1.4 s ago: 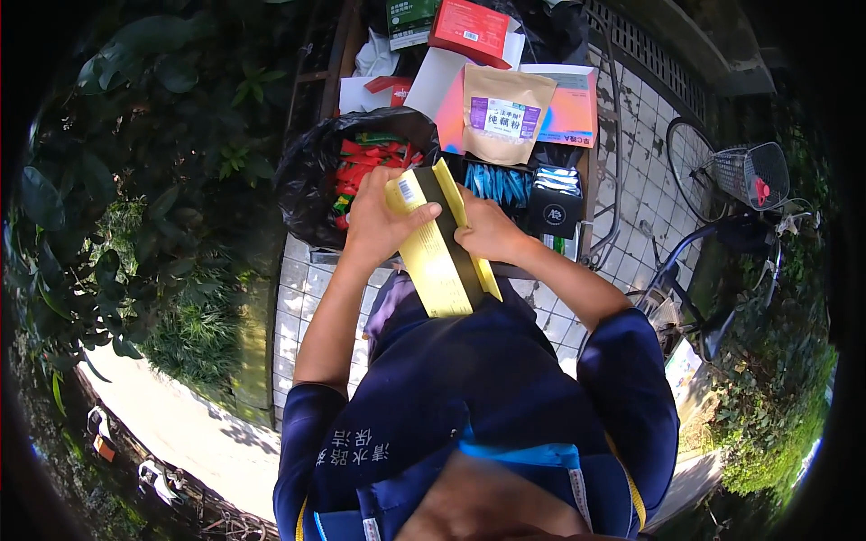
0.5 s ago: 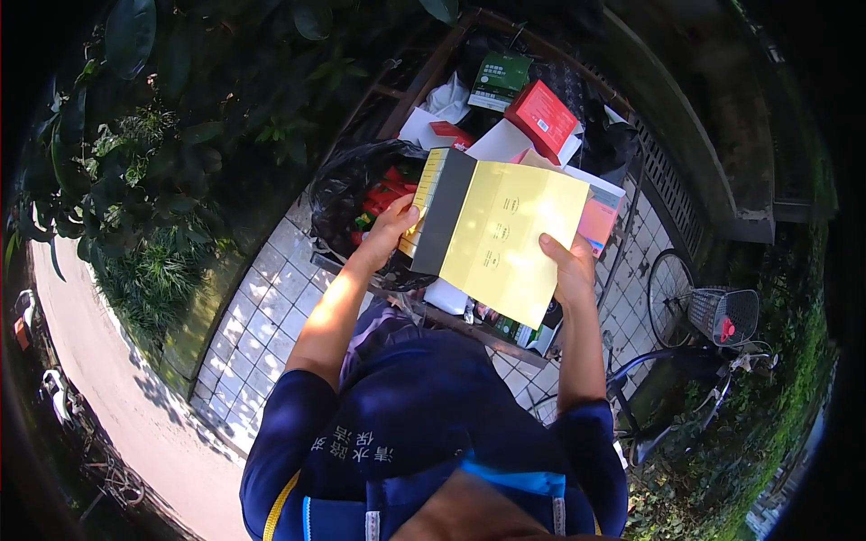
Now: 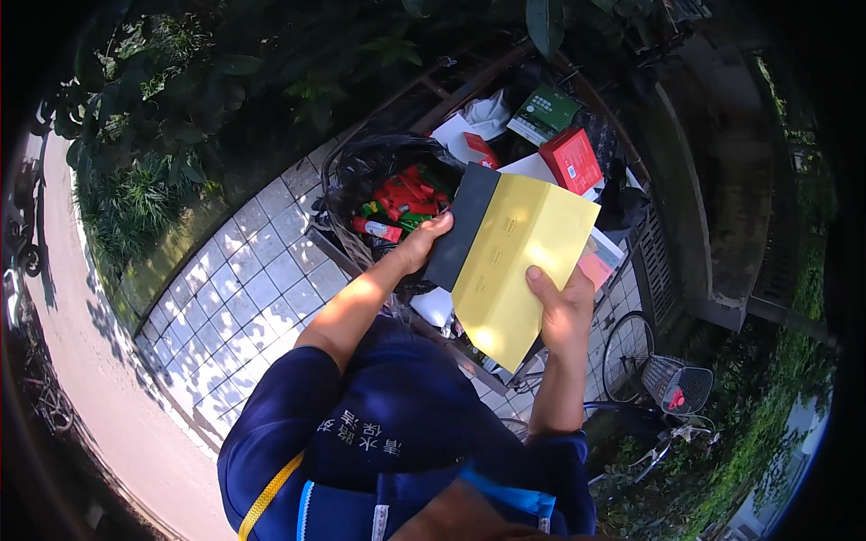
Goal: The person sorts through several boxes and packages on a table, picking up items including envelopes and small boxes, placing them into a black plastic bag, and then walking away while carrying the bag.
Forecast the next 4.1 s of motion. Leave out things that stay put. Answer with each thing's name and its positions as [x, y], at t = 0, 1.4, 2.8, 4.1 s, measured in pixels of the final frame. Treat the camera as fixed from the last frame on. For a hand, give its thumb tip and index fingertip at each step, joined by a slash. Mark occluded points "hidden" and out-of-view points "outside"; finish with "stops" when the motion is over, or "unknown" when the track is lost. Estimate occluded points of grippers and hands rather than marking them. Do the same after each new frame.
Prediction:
long yellow and black carton: [503, 257] [525, 275] [605, 177] [605, 177]
left hand: [450, 212]/[464, 219] [395, 216]/[413, 230] [427, 212]/[420, 186] [430, 276]/[441, 266]
right hand: [535, 267]/[533, 250] [579, 288]/[580, 274] [479, 292]/[470, 288] [488, 291]/[474, 276]

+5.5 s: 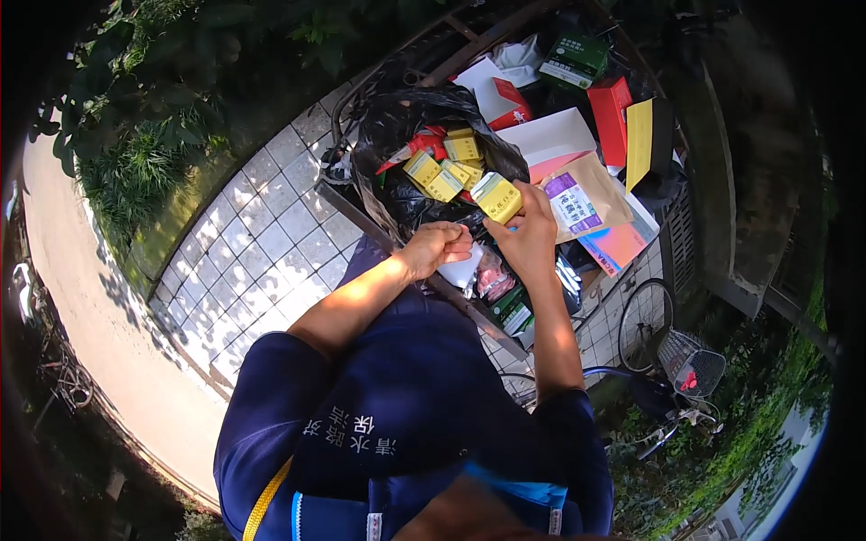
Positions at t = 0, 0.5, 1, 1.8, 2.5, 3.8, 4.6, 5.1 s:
small yellow tea box: [497, 197] [494, 222] [476, 267] [474, 250] [510, 237] [626, 180] hidden hidden
flat yellow tea packets: hidden hidden hidden hidden [459, 202] [413, 157] [447, 204] [443, 222]
left hand: [459, 226]/[467, 229] [469, 211]/[474, 209] [458, 255]/[460, 254] [454, 239]/[451, 242] [444, 196]/[449, 183] [409, 162]/[412, 158] [434, 204]/[446, 184] [430, 218]/[430, 218]
right hand: [494, 222]/[519, 182] [494, 252]/[510, 210] [485, 292]/[493, 255] [482, 275]/[495, 237] [501, 265]/[529, 230] [628, 196]/[612, 186] [463, 207]/[462, 198] [446, 219]/[443, 215]

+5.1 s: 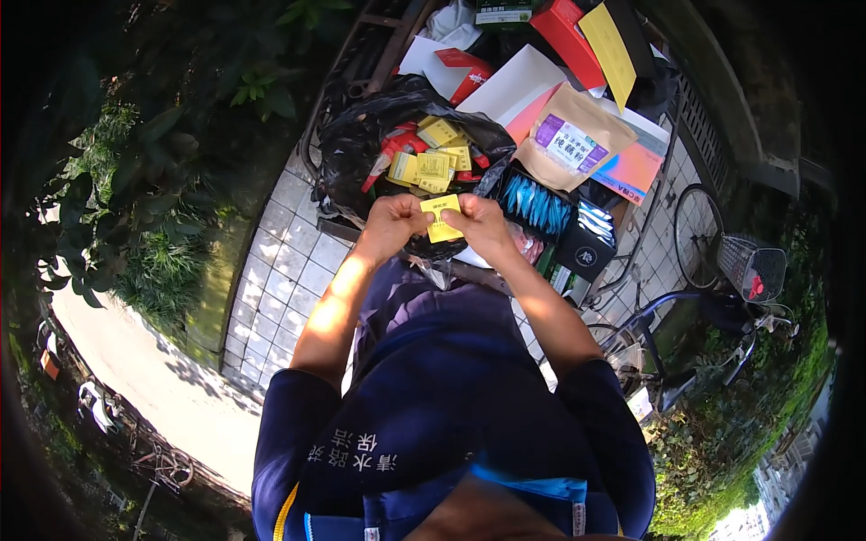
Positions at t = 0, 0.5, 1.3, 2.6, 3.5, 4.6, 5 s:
flat yellow tea packets: [442, 218] [456, 233] [453, 216] hidden hidden hidden hidden
black plastic bag: [410, 156] [410, 156] [410, 156] [410, 156] [425, 169] stops
white foam insert: [477, 246] [477, 246] [477, 246] [477, 246] [493, 243] [531, 186] [531, 186]
small red can: hidden hidden hidden hidden hidden [457, 240] [514, 263]
left hand: [428, 219]/[428, 219] [417, 170]/[416, 166] [459, 227]/[452, 218] [462, 218]/[455, 190] [439, 234]/[438, 232] [429, 243]/[435, 225] [432, 254]/[446, 238]
right hand: [444, 213]/[440, 211] [454, 224]/[451, 228] [459, 213]/[450, 217] [490, 225]/[497, 211] [478, 253]/[500, 223] [464, 252]/[465, 219] [529, 278]/[520, 255]

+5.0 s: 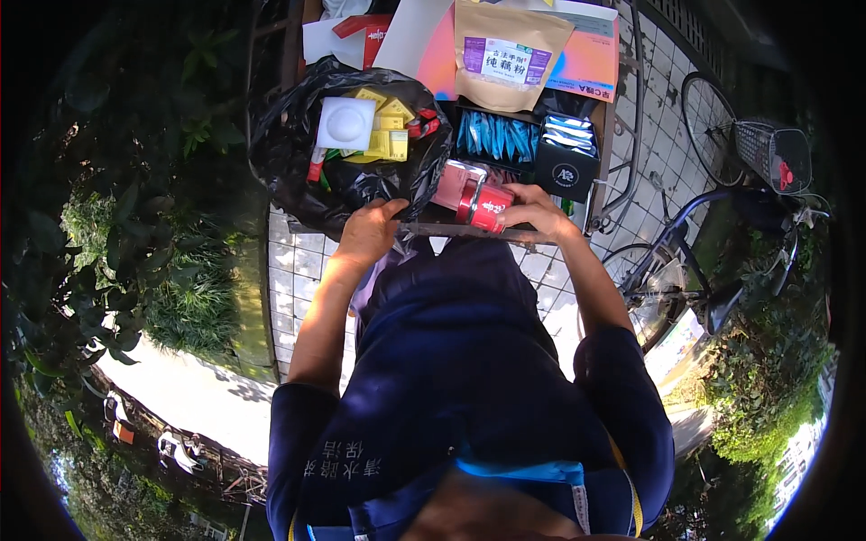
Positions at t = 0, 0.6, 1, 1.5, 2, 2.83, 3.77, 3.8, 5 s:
black plastic bag: [349, 146] [347, 143] [360, 144] [324, 140] [324, 140] [318, 116] [339, 143] [339, 143] [356, 126]
small red can: [484, 206] [412, 132] [412, 132] [412, 132] hidden hidden hidden hidden hidden
black box for pink sachets: [474, 192] [472, 193] [472, 195] [507, 203] [393, 172] [383, 167] [342, 14] stops
bunch of pink sachets: [460, 184] [470, 188] [473, 191] [516, 200] hidden hidden [378, 143] [378, 143] [382, 111]
left hand: [393, 221]/[403, 201] [391, 210]/[393, 201] [396, 209]/[396, 186] [482, 241]/[499, 193] [361, 174]/[366, 174] [318, 104]/[286, 90] [313, 143]/[320, 135] [331, 153]/[337, 145] [356, 173]/[348, 173]
right hand: [502, 218]/[493, 194] [505, 191]/[526, 188] [518, 203]/[522, 199] [556, 221]/[562, 238] [422, 160]/[432, 122] [442, 122]/[423, 155] [473, 163]/[481, 162] [467, 183]/[474, 189] [337, 149]/[340, 125]

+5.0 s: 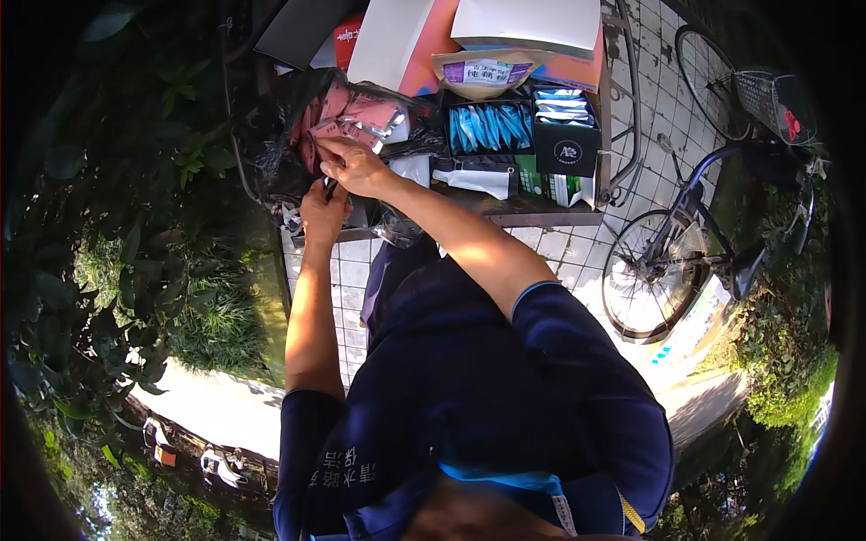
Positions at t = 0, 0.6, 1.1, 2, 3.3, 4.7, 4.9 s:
black plastic bag: [338, 135] [336, 150] [338, 145] [298, 145] [298, 145] [352, 148] [351, 150]
bunch of pink sachets: [352, 119] [366, 139] stops
clear plastic wrapper: [396, 223] [407, 215] [366, 137] [374, 141] stops
white foam insert: [410, 170] [410, 170] [410, 170] [400, 172] [313, 122] stops
black box with white-lined flap: hidden hidden hidden hidden [432, 178] [359, 27] [377, 50]
left hand: [347, 182]/[341, 183] [358, 209]/[355, 193] [354, 213]/[354, 201] [360, 225]/[330, 216] [421, 168]/[372, 99] [374, 186]/[376, 175] [343, 173]/[348, 162]
right hand: [322, 163]/[322, 138] [415, 210]/[413, 209] [346, 134]/[359, 118] [416, 166]/[415, 160] [479, 172]/[482, 153] [488, 164]/[496, 171] [499, 138]/[496, 145]

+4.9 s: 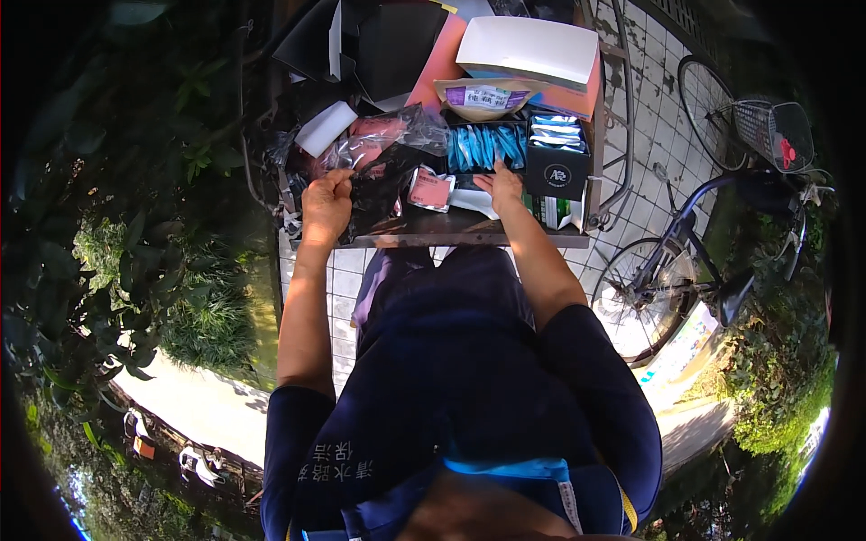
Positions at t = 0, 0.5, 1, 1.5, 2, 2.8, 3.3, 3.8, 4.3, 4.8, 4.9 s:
black plastic bag: [355, 162] [343, 164] [343, 164] [325, 173] [329, 142] [321, 161] [346, 166] [363, 175] [368, 182] [364, 175] [364, 175]
black box for blue sachets: [486, 149] [465, 216] [425, 215] [346, 182] [306, 191] [367, 183] [412, 23] [355, 86] stops
bunch of blue sachets: [486, 146] [464, 212] [426, 204] hidden hidden [358, 189] stops
bunch of blue and white sachets: [558, 131] [558, 131] [558, 131] [558, 131] [558, 131] [558, 131] [558, 131] [558, 131] [558, 131] [463, 130] [468, 132]
left hand: [346, 183]/[351, 173] [398, 210]/[388, 176] [416, 208]/[416, 200] [314, 175]/[278, 168] [240, 143]/[246, 134] [248, 157]/[249, 151] [280, 184]/[270, 174] [301, 178]/[290, 162] [307, 194]/[289, 173] [447, 250]/[450, 240] [466, 226]/[471, 232]
right hand: [495, 160]/[493, 167] [504, 217]/[508, 220] [503, 202]/[515, 149] [379, 186]/[394, 111] [341, 218]/[311, 170] [447, 162]/[448, 121] [545, 167]/[544, 170] [498, 170]/[470, 141] [480, 191]/[478, 146] [439, 150]/[474, 126] [448, 150]/[477, 129]

